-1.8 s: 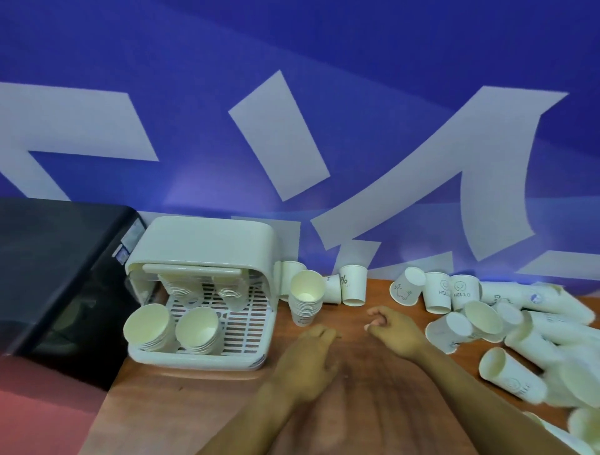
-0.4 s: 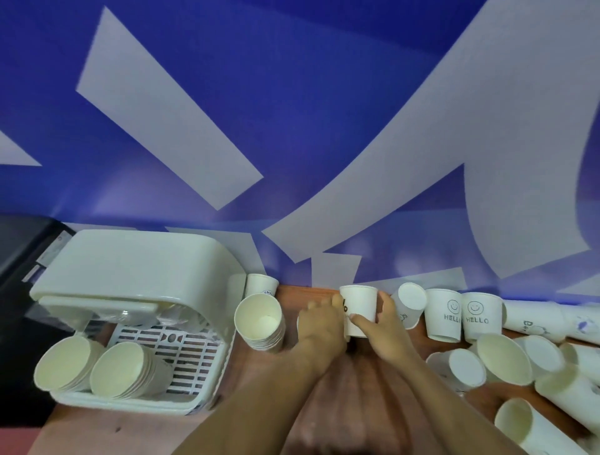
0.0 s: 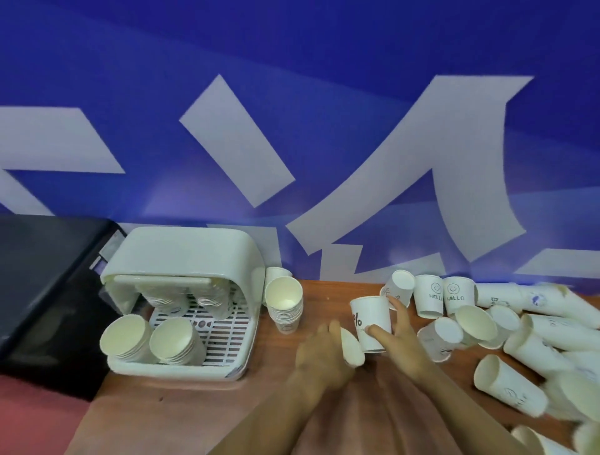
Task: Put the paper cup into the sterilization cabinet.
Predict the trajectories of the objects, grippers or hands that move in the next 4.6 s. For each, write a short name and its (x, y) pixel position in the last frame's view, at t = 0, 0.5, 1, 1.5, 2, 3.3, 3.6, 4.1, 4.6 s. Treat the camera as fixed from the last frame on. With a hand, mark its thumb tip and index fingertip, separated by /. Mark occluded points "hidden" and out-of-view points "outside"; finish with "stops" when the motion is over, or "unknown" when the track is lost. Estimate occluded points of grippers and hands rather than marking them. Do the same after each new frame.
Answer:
white paper cup with percent sign: (371, 324) (298, 385) (186, 373) (162, 327) (171, 334) stops
white paper cup: (350, 348) (238, 413) (110, 370) (83, 327) (122, 335) stops
white paper cup with drawing: (542, 443) (542, 443) (542, 443) (542, 443) (542, 443) (542, 443) (542, 443) (542, 443) (528, 450)
left hand: (356, 357)/(337, 326) (247, 435)/(235, 382) (114, 395)/(115, 344) (94, 341)/(84, 298) (124, 358)/(120, 314) (183, 438)/(177, 368) outside/(270, 388) outside/(420, 386) (469, 371)/(448, 318)
right hand: (364, 327)/(386, 295) (282, 407)/(314, 337) (179, 400)/(193, 337) (149, 353)/(176, 295) (159, 358)/(186, 308) outside/(266, 405) outside/(359, 424) outside/(512, 427) outside/(517, 406)

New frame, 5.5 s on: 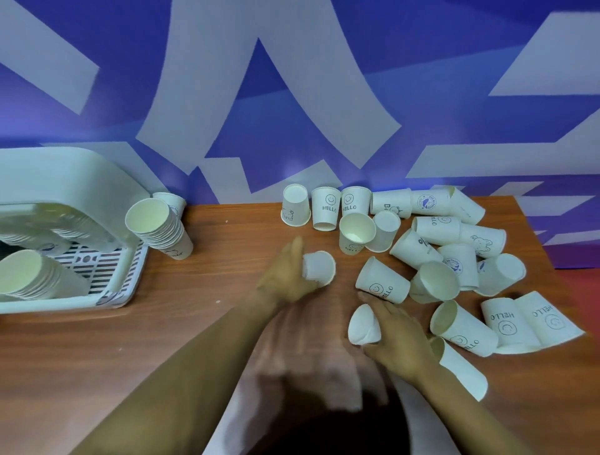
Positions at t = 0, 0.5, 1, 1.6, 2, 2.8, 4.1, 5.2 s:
white paper cup with blue logo: (318, 268) (249, 296) (149, 332) outside outside outside outside outside
white paper cup with drawing: (366, 326) (317, 338) (223, 350) (30, 344) outside outside (18, 271) (18, 271)
left hand: (317, 285)/(301, 260) (229, 330)/(230, 282) (144, 376)/(135, 313) outside outside outside (18, 383)/(30, 358) (349, 335)/(353, 291)
right hand: (360, 345)/(359, 289) (315, 369)/(311, 296) (206, 380)/(222, 311) (8, 373)/(29, 298) outside outside (74, 372)/(102, 341) (412, 305)/(415, 271)

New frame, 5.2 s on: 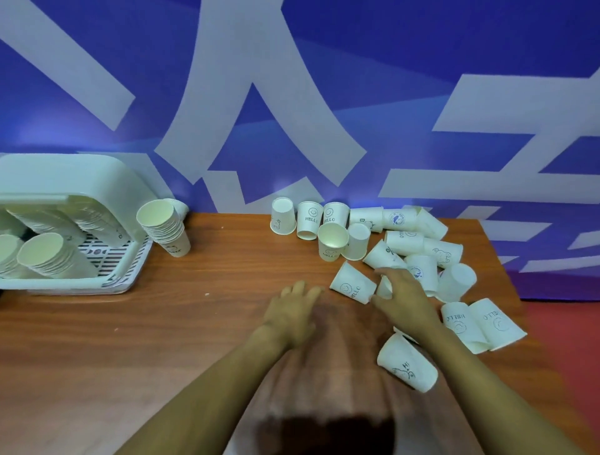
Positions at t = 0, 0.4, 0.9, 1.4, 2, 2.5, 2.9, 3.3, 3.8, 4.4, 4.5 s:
white HELLO paper cup: (353, 283) (359, 287) (355, 291) (313, 299) (233, 302) (71, 288) outside (15, 246) (32, 253) (16, 250) (16, 250)
white paper cup: (386, 286) (397, 274) (391, 274) (359, 285) (274, 291) (76, 284) outside (10, 244) (33, 251) stops
left hand: (314, 320)/(322, 284) (346, 288)/(358, 247) (335, 279)/(350, 260) (309, 306)/(302, 275) (228, 309)/(223, 278) (33, 293)/(48, 254) outside outside outside (44, 280)/(61, 251) (63, 289)/(81, 264)
right hand: (369, 297)/(375, 270) (383, 287)/(397, 257) (390, 292)/(396, 260) (355, 296)/(367, 261) (273, 301)/(293, 270) (82, 292)/(108, 255) outside/(12, 212) outside/(24, 216) (9, 280)/(55, 236) (88, 299)/(116, 274) (112, 301)/(137, 280)

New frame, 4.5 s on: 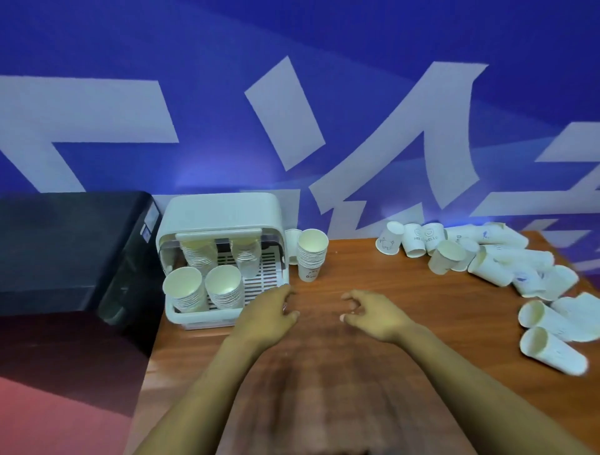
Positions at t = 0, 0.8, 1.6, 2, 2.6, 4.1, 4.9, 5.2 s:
white paper cup with black lettering: (553, 352) hidden (564, 354) (529, 330) (401, 305) (162, 261) (183, 276) (185, 276)
white HELLO paper cup: (548, 321) (548, 321) (543, 316) (541, 311) (436, 296) (229, 262) (224, 279) (224, 279)
left hand: (299, 309)/(298, 287) (487, 367)/(472, 336) (557, 342)/(547, 342) (532, 321)/(521, 315) (400, 300)/(403, 300) (159, 267)/(161, 267) (202, 291)/(193, 284) (205, 292)/(200, 275)
right hand: (339, 317)/(340, 298) (542, 339)/(529, 321) (548, 320)/(536, 294) (540, 311)/(533, 281) (439, 305)/(437, 267) (217, 281)/(227, 235) (234, 306)/(245, 268) (251, 300)/(257, 262)

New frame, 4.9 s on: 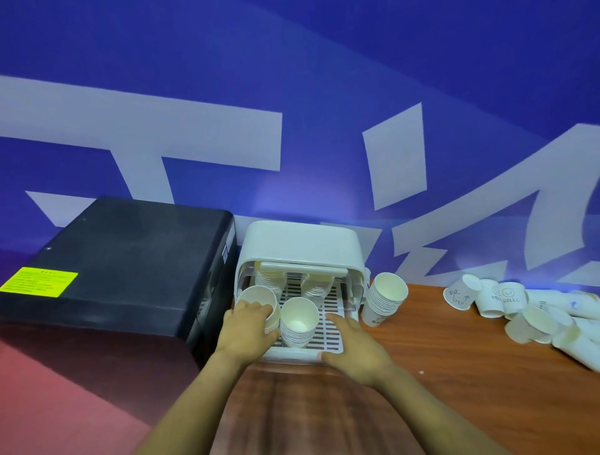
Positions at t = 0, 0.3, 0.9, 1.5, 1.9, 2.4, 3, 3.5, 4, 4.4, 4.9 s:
white HELLO paper cup: outside outside outside outside outside outside outside outside outside outside (547, 405)
white paper cup with blue logo: outside outside outside outside outside outside outside outside outside outside (506, 405)
left hand: (279, 327)/(268, 316) (284, 329)/(277, 309) (391, 377)/(389, 351) outside/(555, 418) outside/(582, 379) outside outside outside outside outside (544, 428)/(500, 383)
right hand: (316, 353)/(325, 309) (338, 350)/(343, 306) (447, 387)/(439, 359) outside outside outside outside outside outside outside outside/(585, 382)

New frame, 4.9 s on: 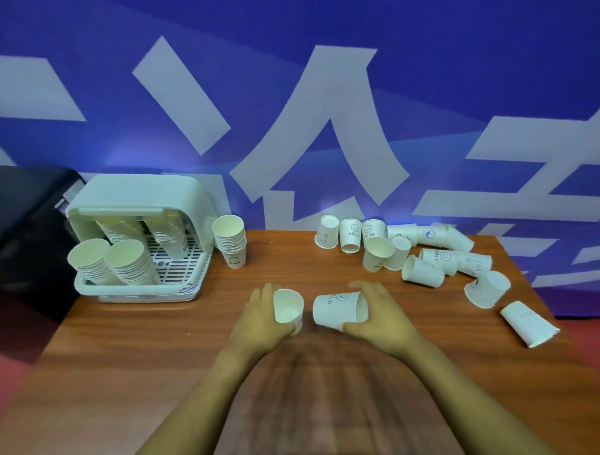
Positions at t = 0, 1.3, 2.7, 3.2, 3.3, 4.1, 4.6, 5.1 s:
white HELLO paper cup: (339, 311) (138, 292) (126, 257) (126, 255) (126, 255) (126, 255) (126, 255) hidden
white paper cup with blue logo: (288, 310) (79, 292) (98, 255) (88, 254) (88, 254) (88, 254) hidden hidden
left hand: (298, 321)/(279, 291) (70, 303)/(72, 266) (96, 268)/(92, 233) (116, 274)/(122, 248) (138, 288)/(148, 265) (336, 305)/(334, 283) (373, 259)/(372, 233) (387, 256)/(385, 230)
right hand: (340, 327)/(348, 283) (113, 296)/(129, 256) (110, 273)/(121, 237) (157, 291)/(167, 265) (174, 298)/(183, 276) (381, 297)/(377, 276) (400, 254)/(402, 232) (398, 252)/(401, 234)

